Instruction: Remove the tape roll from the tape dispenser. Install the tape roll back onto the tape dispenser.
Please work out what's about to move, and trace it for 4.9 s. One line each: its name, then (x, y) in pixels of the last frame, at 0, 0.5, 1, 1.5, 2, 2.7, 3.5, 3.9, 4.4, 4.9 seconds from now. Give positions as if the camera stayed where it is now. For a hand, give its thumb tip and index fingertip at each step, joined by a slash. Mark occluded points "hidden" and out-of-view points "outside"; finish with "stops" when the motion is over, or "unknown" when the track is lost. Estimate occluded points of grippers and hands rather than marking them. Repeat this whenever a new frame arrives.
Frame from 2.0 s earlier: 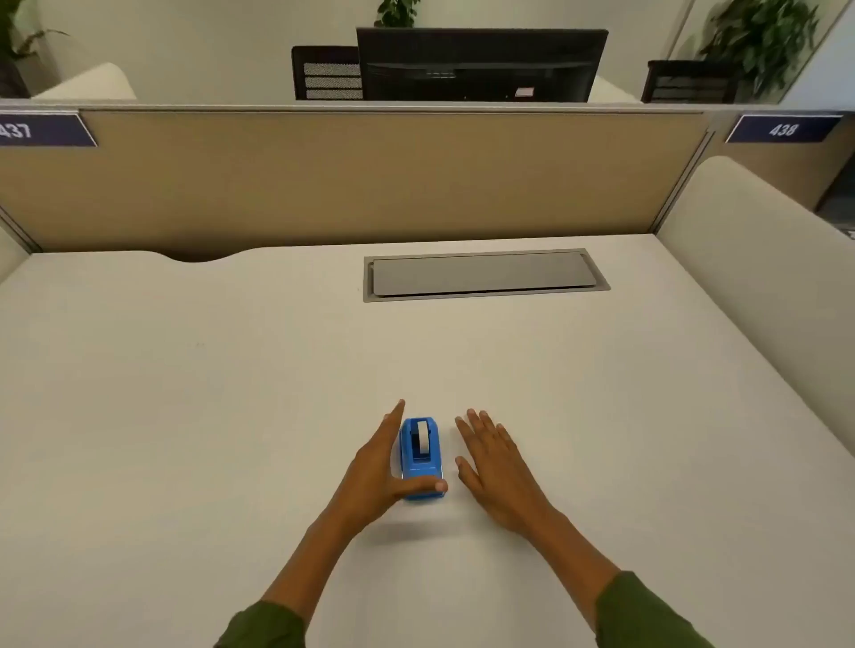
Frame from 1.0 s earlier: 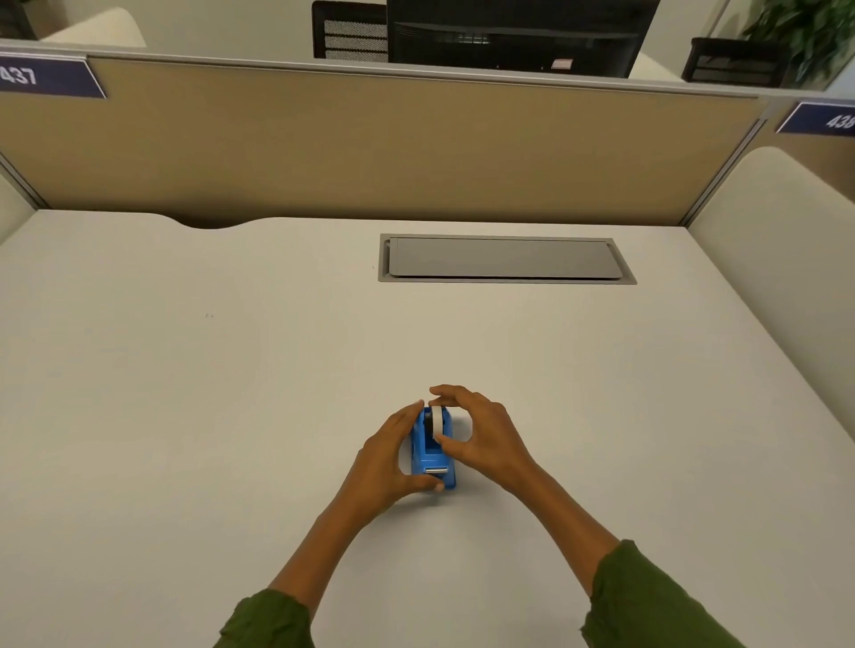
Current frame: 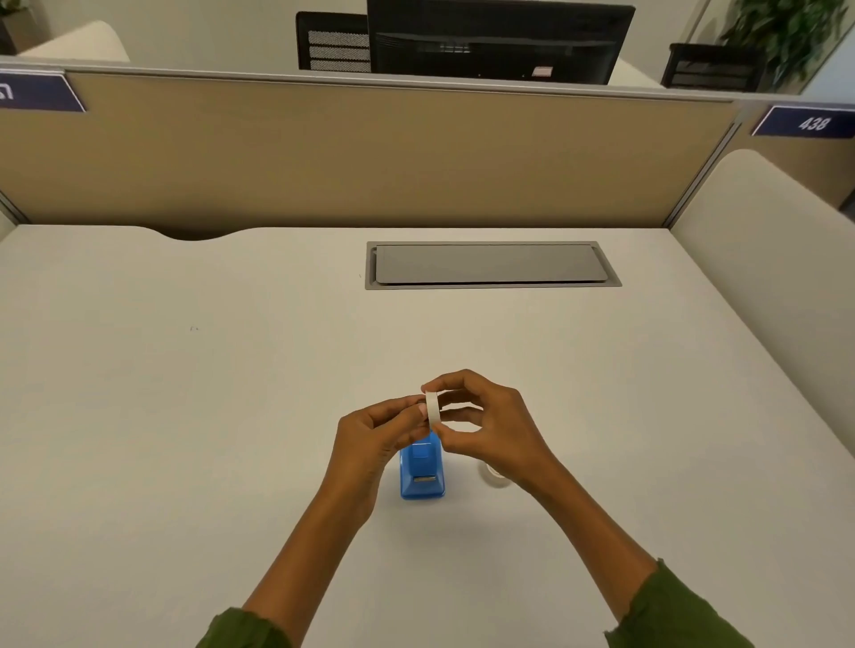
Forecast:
thin white tape roll: (433, 410) (458, 372) (435, 374) stops
thicker clear tape roll: (496, 474) (496, 474) (496, 474) (499, 464) (468, 448) (457, 455) (420, 419) (419, 429) stops
black tape spindle: (426, 410) (421, 415) (403, 408) (426, 433) (448, 449) (451, 451) (424, 421) (423, 431) stops
left hand: (423, 410)/(423, 400) (415, 419)/(416, 401) (408, 426)/(406, 404) (432, 445)/(426, 422) (445, 462)/(442, 437) (447, 462)/(441, 439) (413, 426)/(413, 410) (409, 435)/(405, 417) (418, 442)/(407, 407) (417, 435)/(408, 409)
right hand: (432, 433)/(428, 393) (453, 386)/(453, 352) (431, 385)/(437, 352) (491, 491)/(474, 444) (465, 465)/(456, 423) (456, 483)/(457, 407) (414, 441)/(416, 394) (415, 446)/(417, 402) (416, 446)/(424, 403) (421, 444)/(427, 404)

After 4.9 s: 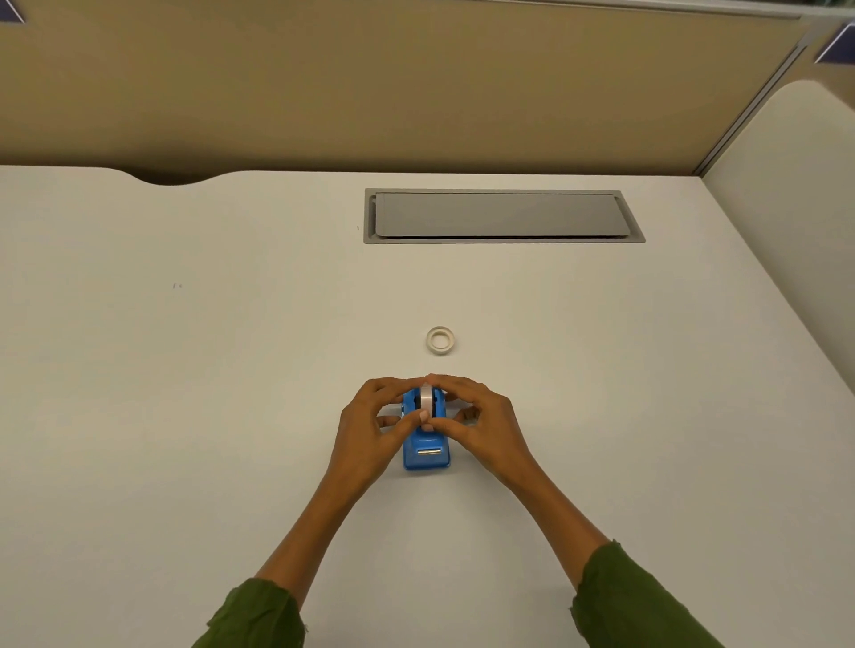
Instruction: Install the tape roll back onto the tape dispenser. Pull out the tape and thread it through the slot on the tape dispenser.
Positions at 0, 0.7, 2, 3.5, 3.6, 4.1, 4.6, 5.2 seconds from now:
left hand: (421, 406)/(412, 377) (428, 427)/(404, 370) (433, 416)/(416, 373) (437, 425)/(415, 374) (440, 442)/(409, 368) (436, 463)/(411, 379) stops
right hand: (425, 415)/(432, 373) (427, 389)/(437, 360) (431, 386)/(431, 379) (428, 392)/(428, 387) (431, 395)/(429, 390) (433, 407)/(433, 414) (428, 430)/(430, 432) (431, 451)/(434, 442)

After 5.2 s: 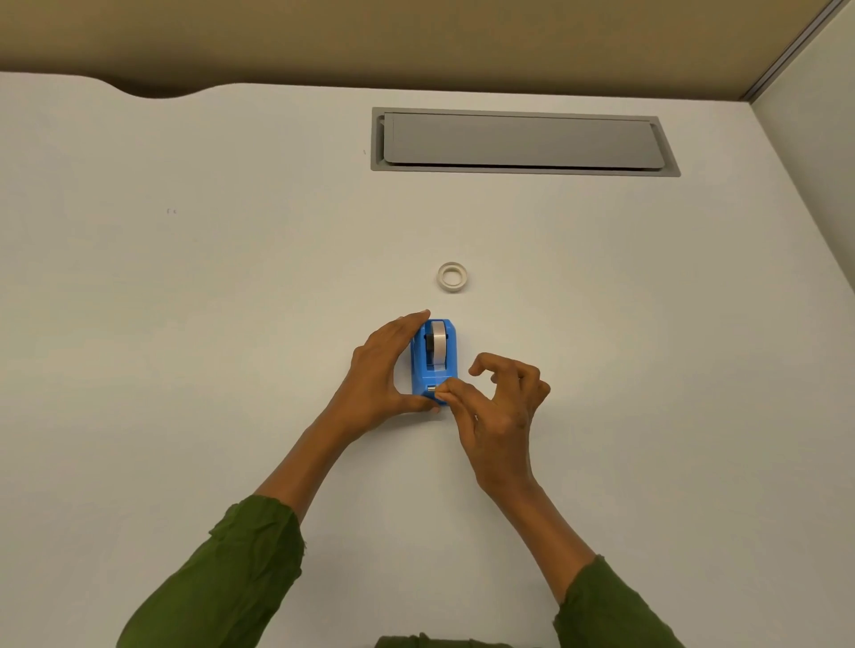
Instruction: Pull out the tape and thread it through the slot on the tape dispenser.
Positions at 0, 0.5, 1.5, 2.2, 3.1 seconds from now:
right hand: (442, 387)/(445, 379) (452, 389)/(457, 365) (443, 374)/(447, 369) (450, 381)/(458, 386) (455, 403)/(458, 398)

